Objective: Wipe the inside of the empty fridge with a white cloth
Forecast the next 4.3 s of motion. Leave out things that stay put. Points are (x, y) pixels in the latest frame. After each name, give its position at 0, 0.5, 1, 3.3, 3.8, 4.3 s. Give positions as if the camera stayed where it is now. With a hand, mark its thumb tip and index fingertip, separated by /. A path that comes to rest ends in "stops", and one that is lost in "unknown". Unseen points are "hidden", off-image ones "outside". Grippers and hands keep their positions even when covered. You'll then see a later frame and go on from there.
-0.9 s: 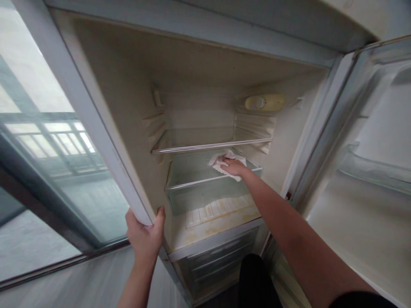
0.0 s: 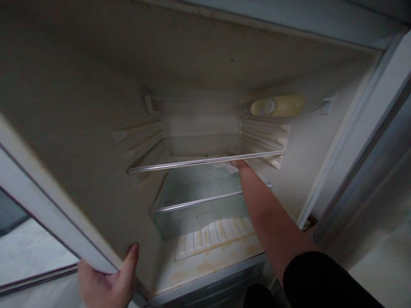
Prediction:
white cloth: hidden hidden (271, 169) hidden outside outside
left hand: (135, 245)/(111, 251) (137, 243)/(114, 250) (139, 243)/(118, 243) unknown

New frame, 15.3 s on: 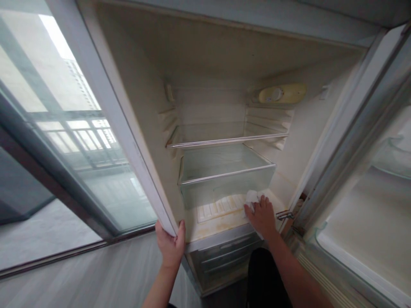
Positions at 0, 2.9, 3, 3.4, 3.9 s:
white cloth: hidden (270, 172) (214, 178) (196, 192) (191, 174)

